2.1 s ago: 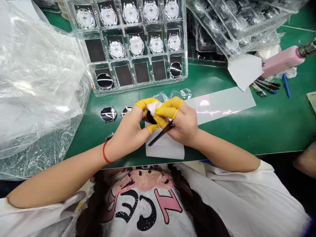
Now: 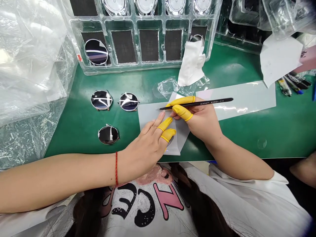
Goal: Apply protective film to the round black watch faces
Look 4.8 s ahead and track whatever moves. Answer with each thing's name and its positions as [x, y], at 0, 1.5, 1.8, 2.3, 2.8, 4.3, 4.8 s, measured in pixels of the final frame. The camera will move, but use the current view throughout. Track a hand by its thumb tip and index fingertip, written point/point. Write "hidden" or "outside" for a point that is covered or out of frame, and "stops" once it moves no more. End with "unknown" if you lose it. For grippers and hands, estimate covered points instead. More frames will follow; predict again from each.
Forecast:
round black-faced watch case: [169, 139] [166, 117] [166, 115] [166, 116] [166, 115] [140, 78] [77, 120]
black tweezers: [197, 104] [237, 98] [239, 96] [240, 96] [241, 95] [163, 152] [164, 137]
left hand: [159, 143]/[169, 136] [170, 129]/[169, 104] [171, 128]/[170, 104] [172, 129]/[170, 104] [173, 129]/[171, 103] [142, 99]/[143, 62] [84, 134]/[84, 109]
right hand: [170, 105]/[171, 105] [223, 96]/[210, 110] [221, 96]/[211, 112] [220, 97]/[211, 114] [221, 96]/[209, 112] [170, 143]/[163, 142] [171, 131]/[169, 131]

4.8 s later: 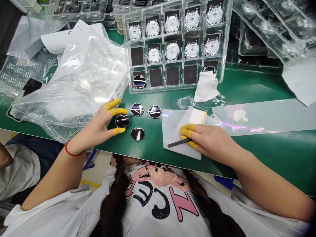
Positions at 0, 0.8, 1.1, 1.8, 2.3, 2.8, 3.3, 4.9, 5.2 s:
round black-faced watch case: [154, 55] [154, 52] [154, 53] [201, 125] [182, 117] [178, 111] [181, 116] [183, 135] [188, 155]
black tweezers: [181, 142] [193, 143] [217, 127] [219, 108] [248, 90] [222, 86] [188, 142] hidden [234, 99]
white wiping cloth: [207, 87] [207, 87] [207, 87] [207, 87] [207, 87] [208, 82] [179, 117] [217, 92] [217, 92]
left hand: [126, 129]/[128, 114] [155, 55]/[157, 48] [148, 64]/[155, 52] [192, 140]/[207, 105] [189, 128]/[188, 106] [181, 122]/[180, 102] [184, 126]/[186, 106] [182, 143]/[192, 124] [181, 156]/[192, 153]
right hand: [187, 137]/[186, 138] [194, 131]/[190, 128] [209, 120]/[202, 119] [205, 120]/[203, 112] [220, 99]/[225, 96] [210, 90]/[208, 86] [189, 119]/[178, 119] unknown

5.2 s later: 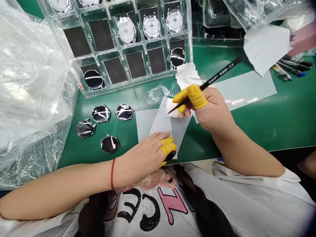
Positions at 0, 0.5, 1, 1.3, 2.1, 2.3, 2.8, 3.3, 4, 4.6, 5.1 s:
round black-faced watch case: [170, 153] [168, 150] [162, 135] [162, 134] [149, 112] [129, 92] [150, 99] [151, 113] [140, 100] [151, 109] [152, 110]
black tweezers: [205, 86] [194, 88] [196, 87] [195, 87] [204, 88] [214, 85] [225, 92] [221, 93] [265, 109] [193, 97] [190, 96]
translucent film backing sheet: [160, 128] [160, 128] [160, 128] [160, 128] [167, 124] [150, 131] [156, 143] [175, 144] [160, 150] stops
left hand: [163, 157]/[174, 150] [166, 155]/[170, 145] [166, 146]/[164, 127] [165, 145]/[164, 128] [159, 125]/[149, 100] [147, 107]/[131, 81] [157, 113]/[150, 87] [157, 122]/[150, 103] [149, 112]/[141, 93] [148, 120]/[149, 102] [149, 120]/[153, 102]
right hand: [185, 84]/[175, 103] [170, 102]/[170, 103] [174, 100]/[173, 101] [171, 98]/[171, 100] [173, 101]/[174, 103] [179, 100]/[179, 102] [186, 110]/[183, 109] [183, 110]/[181, 108] [210, 123]/[209, 116] [166, 113]/[167, 112] [164, 110]/[167, 110]

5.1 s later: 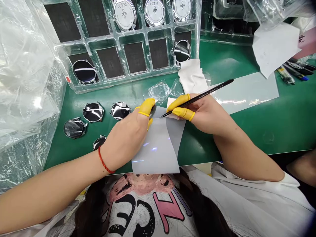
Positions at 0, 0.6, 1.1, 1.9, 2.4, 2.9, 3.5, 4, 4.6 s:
round black-faced watch case: [153, 111] [153, 110] [151, 112] [160, 120] [161, 122] stops
black tweezers: [198, 97] [196, 98] [232, 134] [232, 113] [229, 100] [231, 99] [234, 96] stops
left hand: [149, 121]/[153, 102] [148, 122]/[152, 104] [149, 123]/[150, 101] [164, 134]/[163, 109] [163, 135]/[163, 110] [163, 136]/[163, 111] stops
right hand: [167, 112]/[169, 111] [166, 113]/[167, 112] [177, 136]/[173, 139] [212, 121]/[191, 120] [208, 103]/[194, 107] [207, 104]/[192, 110] [208, 100]/[195, 103] [205, 104]/[193, 107] [204, 99]/[190, 104]

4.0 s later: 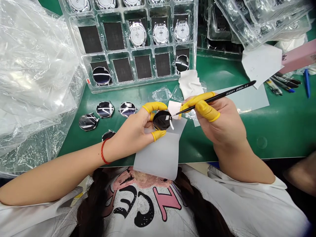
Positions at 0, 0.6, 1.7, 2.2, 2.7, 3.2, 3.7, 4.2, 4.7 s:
round black-faced watch case: [162, 120] [162, 120] [159, 114] [142, 90] [143, 101] stops
black tweezers: [215, 98] [216, 97] [249, 78] [207, 91] [286, 53] [265, 48] [258, 49] [236, 66] [251, 57]
translucent film backing sheet: [159, 151] [159, 151] [159, 151] [179, 125] [215, 88] [199, 107] [207, 111] [197, 113] [196, 115]
left hand: [163, 131]/[165, 110] [163, 132]/[165, 110] [160, 125]/[160, 104] [147, 105]/[145, 82] unknown
right hand: [197, 102]/[188, 106] [196, 99]/[187, 104] [215, 85]/[197, 95] [182, 111]/[190, 108] [233, 70]/[235, 72] [231, 65]/[240, 62] [231, 65]/[239, 62] [219, 71]/[224, 67] [225, 71]/[242, 54]

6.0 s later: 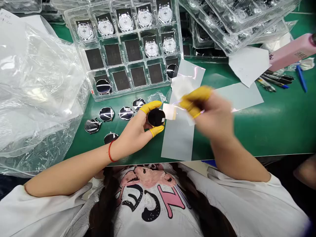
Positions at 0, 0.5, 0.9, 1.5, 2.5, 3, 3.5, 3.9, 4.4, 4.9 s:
round black-faced watch case: [156, 118] [156, 119] [161, 123] [168, 129] [168, 122] [168, 133] [169, 135] [169, 135] [169, 138] hidden
black tweezers: [200, 105] [197, 148] [243, 142] [213, 139] [257, 159] [238, 137] [231, 127] [229, 126] [248, 129] [214, 156]
left hand: [164, 128]/[159, 105] [166, 130]/[157, 110] [167, 134]/[161, 114] [167, 137]/[173, 123] [167, 132]/[170, 118] [171, 144]/[173, 125] [169, 147]/[171, 127] [169, 147]/[173, 127] [167, 149]/[173, 130] [151, 155]/[161, 140]
right hand: [185, 104]/[184, 101] [187, 122]/[182, 125] [220, 126]/[201, 116] [193, 140]/[191, 133] [206, 145]/[210, 143] [203, 134]/[201, 136] [201, 125]/[199, 128] [200, 125]/[198, 127] [219, 121]/[211, 121] [204, 150]/[202, 141]

